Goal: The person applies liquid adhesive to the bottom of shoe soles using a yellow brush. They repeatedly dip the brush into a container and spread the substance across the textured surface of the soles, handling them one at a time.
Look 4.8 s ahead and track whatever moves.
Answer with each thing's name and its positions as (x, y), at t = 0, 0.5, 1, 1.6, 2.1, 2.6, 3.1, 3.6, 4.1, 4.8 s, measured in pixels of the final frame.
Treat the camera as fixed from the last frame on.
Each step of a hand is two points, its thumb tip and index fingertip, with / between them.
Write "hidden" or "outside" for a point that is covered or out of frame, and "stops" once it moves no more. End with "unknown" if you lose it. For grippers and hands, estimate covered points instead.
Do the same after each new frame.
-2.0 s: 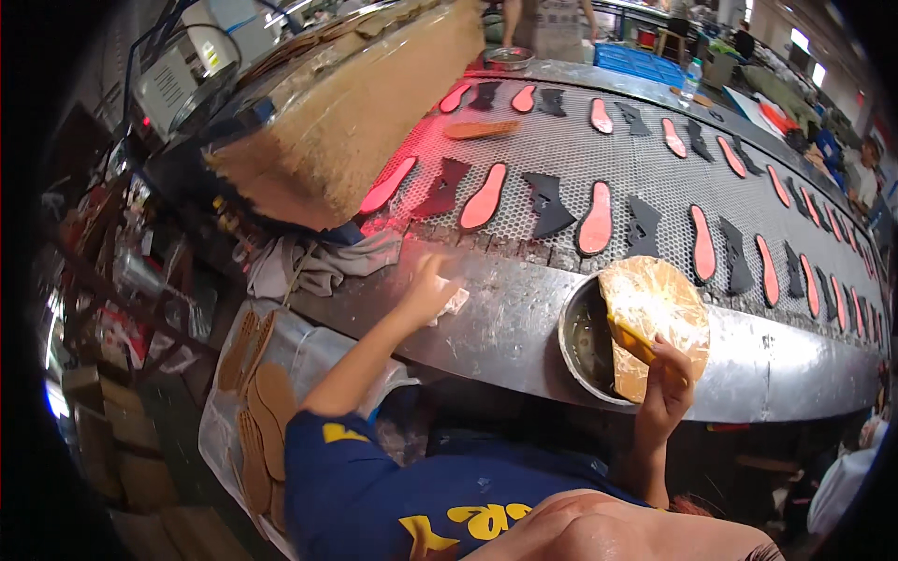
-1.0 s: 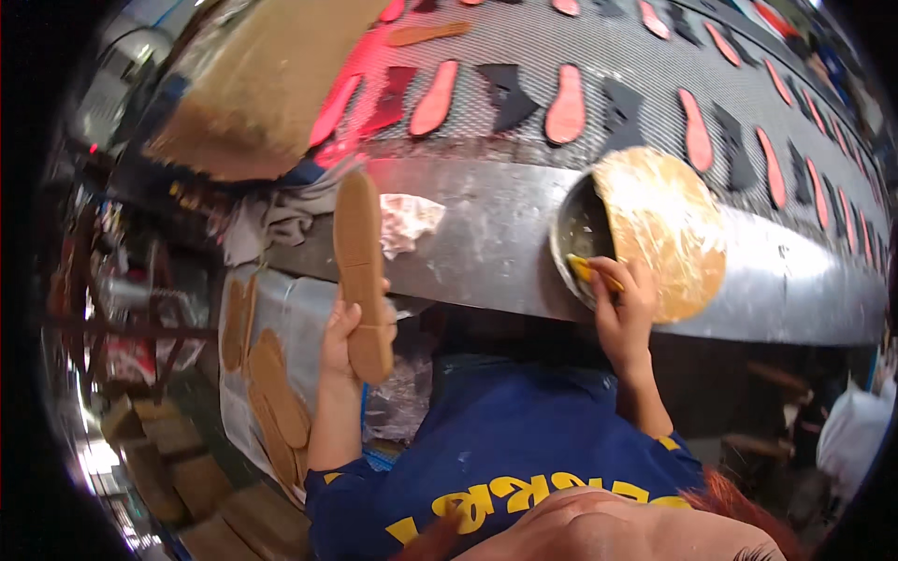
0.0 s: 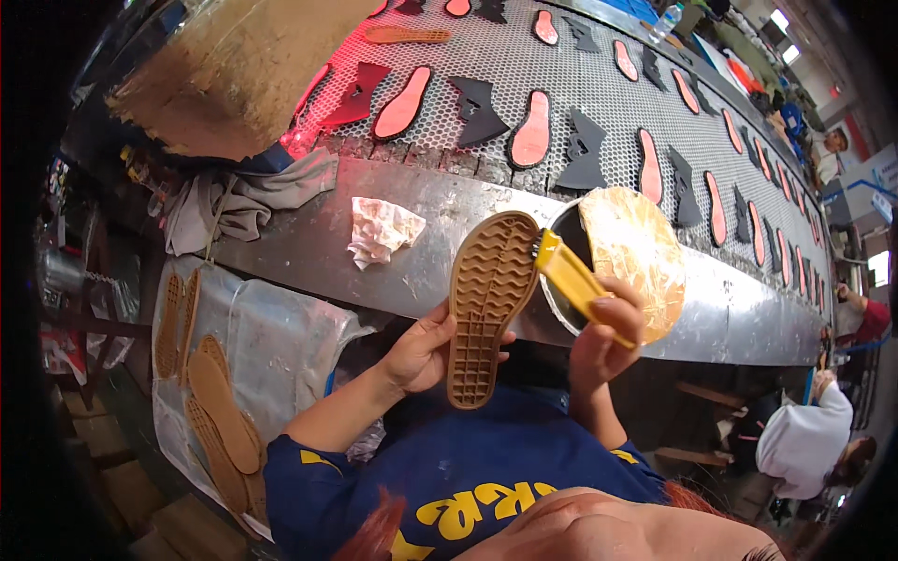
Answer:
yellow glue brush: (578, 285) (543, 277) (506, 308) (482, 347) (460, 368) (469, 378) (477, 379) (581, 278) (589, 289) (537, 306)
tan rubber shoe sole: (485, 302) (493, 316) (487, 313) (462, 294) (454, 291) (465, 305) (473, 330) (420, 264) (417, 296) (442, 321)
left hand: (454, 314)/(484, 289) (472, 340)/(499, 299) (455, 324)/(487, 284) (421, 280)/(479, 269) (417, 277)/(469, 271) (430, 285)/(482, 287) (449, 299)/(495, 315) (430, 291)/(435, 245) (458, 324)/(427, 252) (499, 342)/(507, 290)
right hand: (606, 332)/(602, 300) (550, 321)/(559, 291) (522, 342)/(526, 319) (501, 379)/(505, 352) (482, 402)/(482, 373) (517, 380)/(505, 380) (520, 367)/(516, 375) (598, 290)/(592, 284) (614, 297)/(600, 291) (549, 338)/(547, 315)

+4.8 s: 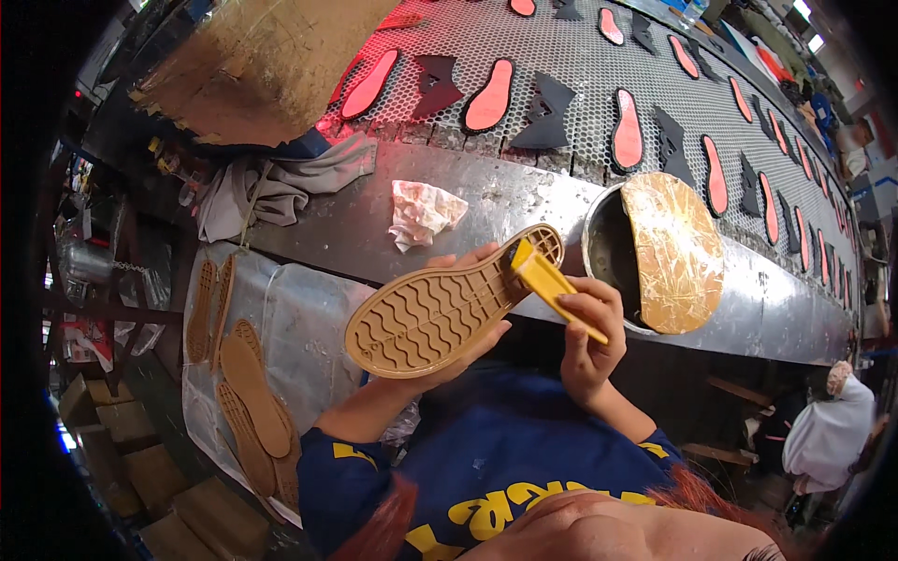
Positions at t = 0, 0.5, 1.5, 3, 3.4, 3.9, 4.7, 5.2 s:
yellow glue brush: (553, 288) (492, 318) (490, 338) (566, 287) (615, 247) (547, 347) (603, 258) (603, 258)
tan rubber shoe sole: (449, 306) (469, 302) (521, 302) (514, 301) (519, 304) (533, 299) (357, 268) (396, 281)
crumpled white rag: (424, 213) (424, 213) (424, 213) (424, 213) (424, 213) (424, 213) (424, 213) (564, 309)
left hand: (511, 328)/(519, 270) (505, 328)/(478, 256) (518, 283)/(557, 292) (497, 274)/(561, 285) (502, 278)/(570, 286) (515, 276)/(579, 287) (468, 294)/(348, 248) (524, 306)/(452, 256)
right hand: (565, 324)/(564, 297) (474, 384)/(486, 338) (496, 421)/(501, 392) (602, 341)/(597, 342) (649, 281)/(644, 275) (607, 377)/(610, 376) (549, 271)/(543, 232) (598, 300)/(607, 308)

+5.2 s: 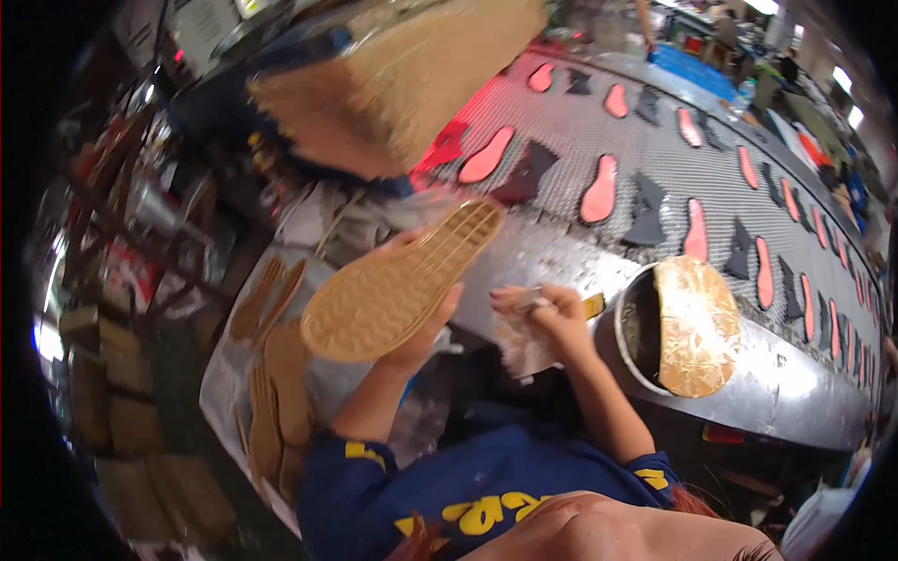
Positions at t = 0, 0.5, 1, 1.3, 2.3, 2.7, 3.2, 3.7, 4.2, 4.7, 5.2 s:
tan rubber shoe sole: (400, 285) (433, 318) (447, 328) (443, 325) (384, 272) (521, 229) (563, 108) stops
crumpled white rag: (523, 334) (522, 346) (512, 341) (499, 351) (518, 323) (532, 275) stops
pair of tan rubber soles: (288, 379) (288, 379) (288, 379) (288, 379) (288, 379) (288, 379) (288, 379) (316, 366) (308, 337) (448, 285) (448, 285)
stack of tan rubber soles: (265, 428) (265, 428) (265, 428) (265, 428) (265, 428) (265, 428) (265, 428) (265, 428) (265, 428) (265, 428) (322, 417)
left hand: (455, 289)/(405, 237) (433, 263)/(465, 252) (463, 270)/(437, 250) (474, 279)/(449, 256) (459, 270)/(425, 238) (520, 197)/(561, 198) (528, 240)/(515, 211) (339, 378)/(286, 368) (316, 366)/(295, 354) (310, 343)/(274, 340) (306, 374)/(279, 380)
right hand: (527, 309)/(535, 318) (511, 335)/(515, 318) (511, 321)/(503, 303) (503, 336)/(492, 316) (539, 304)/(533, 283) (564, 350)/(572, 325) (599, 351)/(599, 334) (599, 344)/(588, 319) (595, 345)/(592, 318) (588, 346)/(590, 323) (587, 347)/(588, 326)

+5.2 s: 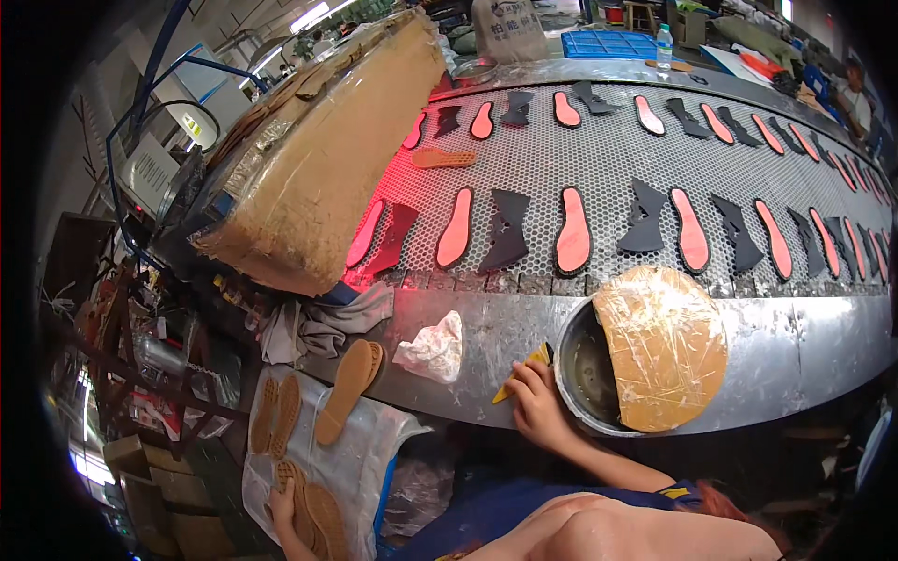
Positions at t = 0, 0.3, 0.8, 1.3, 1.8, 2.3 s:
stack of tan rubber soles: (312, 512) (307, 504) (315, 376) stops
left hand: (291, 478)/(276, 487) (290, 464)/(281, 467) (305, 371)/(274, 354) (352, 432)/(315, 396) (519, 411)/(525, 368) (506, 409)/(504, 369)
right hand: (521, 403)/(509, 383) (521, 404)/(509, 384) (523, 403)/(512, 382) (532, 404)/(521, 389) (597, 481)/(596, 478) (675, 489)/(670, 485)

